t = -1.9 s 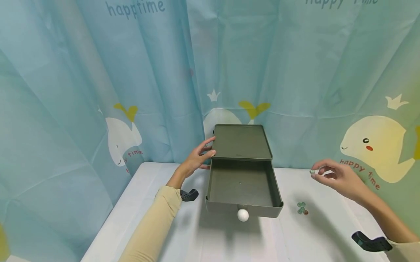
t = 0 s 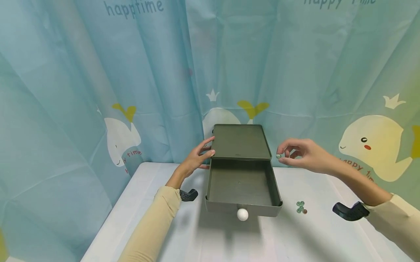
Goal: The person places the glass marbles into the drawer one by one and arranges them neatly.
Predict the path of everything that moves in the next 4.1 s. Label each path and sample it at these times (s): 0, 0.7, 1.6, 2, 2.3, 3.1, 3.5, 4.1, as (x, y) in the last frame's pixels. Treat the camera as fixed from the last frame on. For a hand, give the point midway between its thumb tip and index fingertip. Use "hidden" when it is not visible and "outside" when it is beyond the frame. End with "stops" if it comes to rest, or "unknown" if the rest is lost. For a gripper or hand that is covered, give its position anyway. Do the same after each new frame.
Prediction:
green glass marble: (278, 156) (246, 158) (222, 168) (217, 171) (217, 171) hidden hidden hidden
right hand: (281, 159) (247, 161) (223, 172) (219, 173) (219, 174) (217, 170) (220, 167) (244, 163)

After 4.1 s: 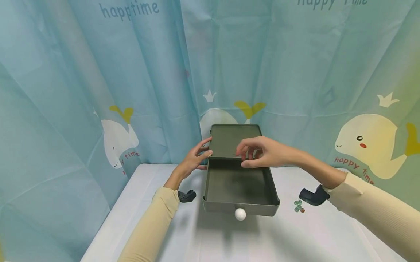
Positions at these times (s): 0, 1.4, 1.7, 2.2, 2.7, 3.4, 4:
right hand: (240, 163) (281, 170) (284, 172) (290, 178) (292, 188) (298, 198) (300, 202)

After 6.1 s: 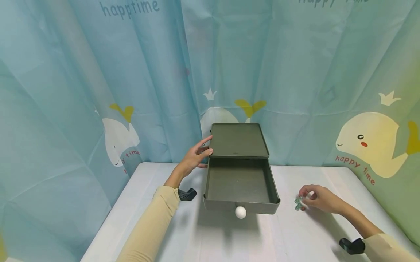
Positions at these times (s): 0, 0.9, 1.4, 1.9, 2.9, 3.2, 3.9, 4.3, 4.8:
green glass marble: (301, 199) (295, 181) (294, 170) (293, 164) (272, 158) (260, 157) (230, 162) (221, 165) (219, 167)
right hand: (302, 201) (296, 185) (295, 174) (294, 168) (275, 162) (262, 160) (231, 166) (222, 168) (220, 170)

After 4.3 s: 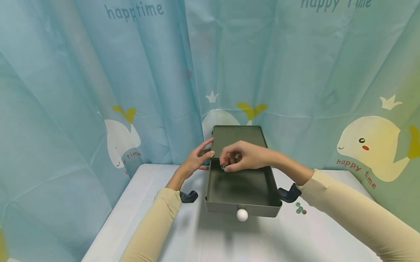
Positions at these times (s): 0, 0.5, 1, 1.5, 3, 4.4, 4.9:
green glass marble: (223, 167) (222, 169) (219, 170) (214, 200) hidden hidden hidden
right hand: (224, 169) (222, 172) (220, 172) (219, 171) (275, 165) (306, 190) (307, 198)

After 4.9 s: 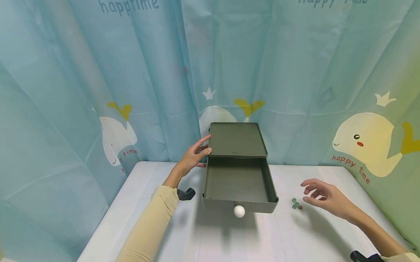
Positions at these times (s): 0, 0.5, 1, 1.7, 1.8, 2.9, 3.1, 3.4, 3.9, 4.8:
red glass marble: (300, 207) (300, 207) (300, 207) (300, 207) (300, 207) (300, 207) (300, 207) (301, 207) (304, 200) (305, 174)
right hand: (303, 194) (302, 203) (300, 208) (300, 210) (300, 210) (300, 211) (300, 211) (301, 210) (304, 203) (306, 177)

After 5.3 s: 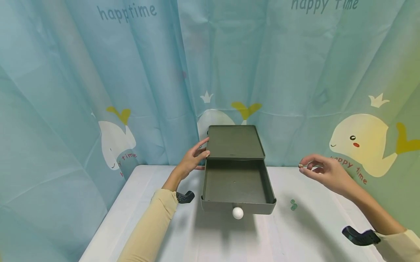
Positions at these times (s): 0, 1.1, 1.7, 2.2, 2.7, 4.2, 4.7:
red glass marble: (301, 166) (292, 157) (267, 151) (244, 150) (225, 156) (213, 162) (210, 190)
right hand: (301, 170) (293, 163) (270, 155) (247, 154) (226, 159) (214, 165) (213, 163)

